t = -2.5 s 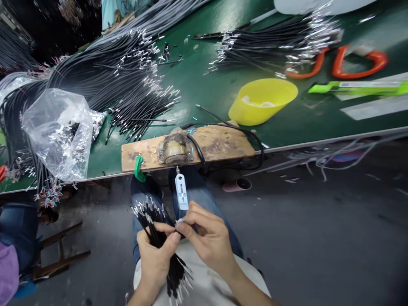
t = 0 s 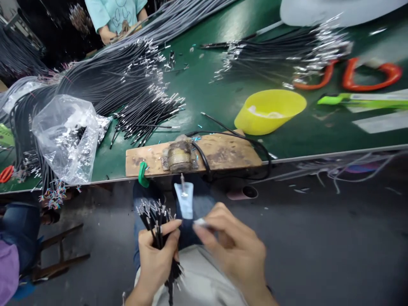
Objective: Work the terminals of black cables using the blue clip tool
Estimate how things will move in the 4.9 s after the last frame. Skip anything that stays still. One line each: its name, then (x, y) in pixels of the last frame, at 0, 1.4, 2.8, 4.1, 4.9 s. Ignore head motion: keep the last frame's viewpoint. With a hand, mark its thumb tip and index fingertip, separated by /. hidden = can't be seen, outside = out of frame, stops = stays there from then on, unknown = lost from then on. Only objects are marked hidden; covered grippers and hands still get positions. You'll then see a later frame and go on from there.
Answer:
bundle of short black cables: (162, 247) (162, 248) (155, 237) (169, 258) (170, 256)
left hand: (178, 232)/(184, 228) (183, 236)/(180, 236) (178, 235)/(169, 232) (181, 242)/(179, 247) (183, 238)/(178, 249)
right hand: (191, 222)/(193, 229) (184, 222)/(181, 228) (189, 183)/(176, 197) (181, 232)/(176, 244) (181, 224)/(180, 230)

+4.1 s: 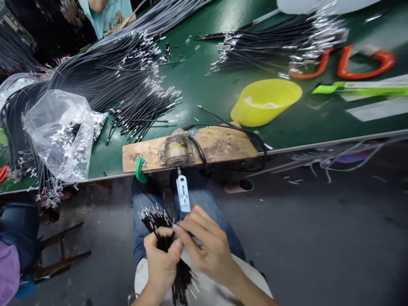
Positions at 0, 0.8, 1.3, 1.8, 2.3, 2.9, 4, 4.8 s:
bundle of short black cables: (168, 252) (169, 249) (165, 245) (155, 232) (159, 233) (165, 240) (171, 245) (156, 227)
left hand: (180, 236)/(178, 241) (182, 232)/(177, 242) (184, 230)/(183, 233) (179, 225)/(176, 226) (181, 221)/(180, 223) (181, 228)/(184, 235) (190, 230)/(183, 239) (177, 222)/(176, 221)
right hand: (180, 226)/(175, 237) (180, 218)/(179, 224) (184, 219)/(183, 226) (183, 177)/(174, 192) (196, 184)/(186, 195) (183, 214)/(184, 224) (189, 216)/(187, 226) (183, 175)/(170, 187)

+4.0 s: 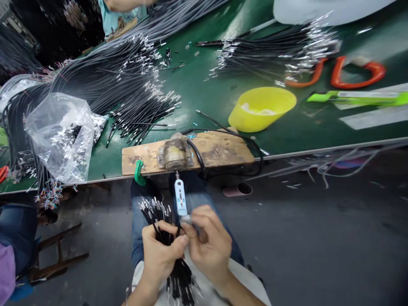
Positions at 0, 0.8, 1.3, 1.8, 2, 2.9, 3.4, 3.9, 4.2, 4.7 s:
bundle of short black cables: (168, 247) (153, 229) (157, 234) (164, 242) (162, 243) (165, 242) (160, 238) (168, 248) (168, 245) (154, 233)
left hand: (187, 233)/(180, 241) (175, 224)/(174, 224) (179, 229)/(178, 228) (176, 235)/(180, 236) (173, 232)/(173, 237) (179, 229)/(178, 237) (180, 229)/(177, 230) (174, 224)/(176, 234) (176, 226)/(177, 238) (179, 233)/(175, 232)
right hand: (186, 219)/(184, 228) (180, 178)/(168, 190) (197, 188)/(184, 194) (173, 221)/(173, 230) (173, 219)/(175, 228) (177, 214)/(181, 225) (189, 215)/(180, 212) (187, 221)/(186, 225) (182, 221)/(184, 227) (184, 183)/(173, 195)

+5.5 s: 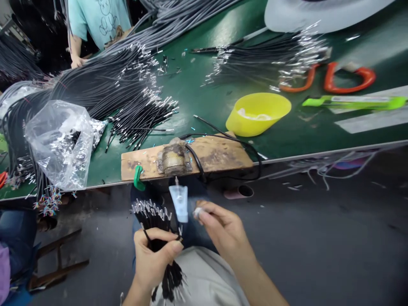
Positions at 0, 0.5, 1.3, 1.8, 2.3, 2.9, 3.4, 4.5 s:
bundle of short black cables: (161, 247) (165, 256) (166, 255) (166, 251) (161, 247) (157, 247) (159, 238) (151, 242)
left hand: (180, 242)/(177, 242) (178, 234)/(185, 231) (173, 232)/(179, 245) (178, 233)/(181, 235) (176, 232)/(180, 242) (179, 238)/(177, 239) (180, 227)/(181, 229) (160, 224)/(163, 227)
right hand: (197, 212)/(195, 220) (173, 226)/(176, 232) (180, 218)/(172, 225) (184, 227)/(179, 235) (184, 213)/(184, 219) (183, 207)/(183, 217) (183, 183)/(170, 198) (176, 219)/(173, 222)

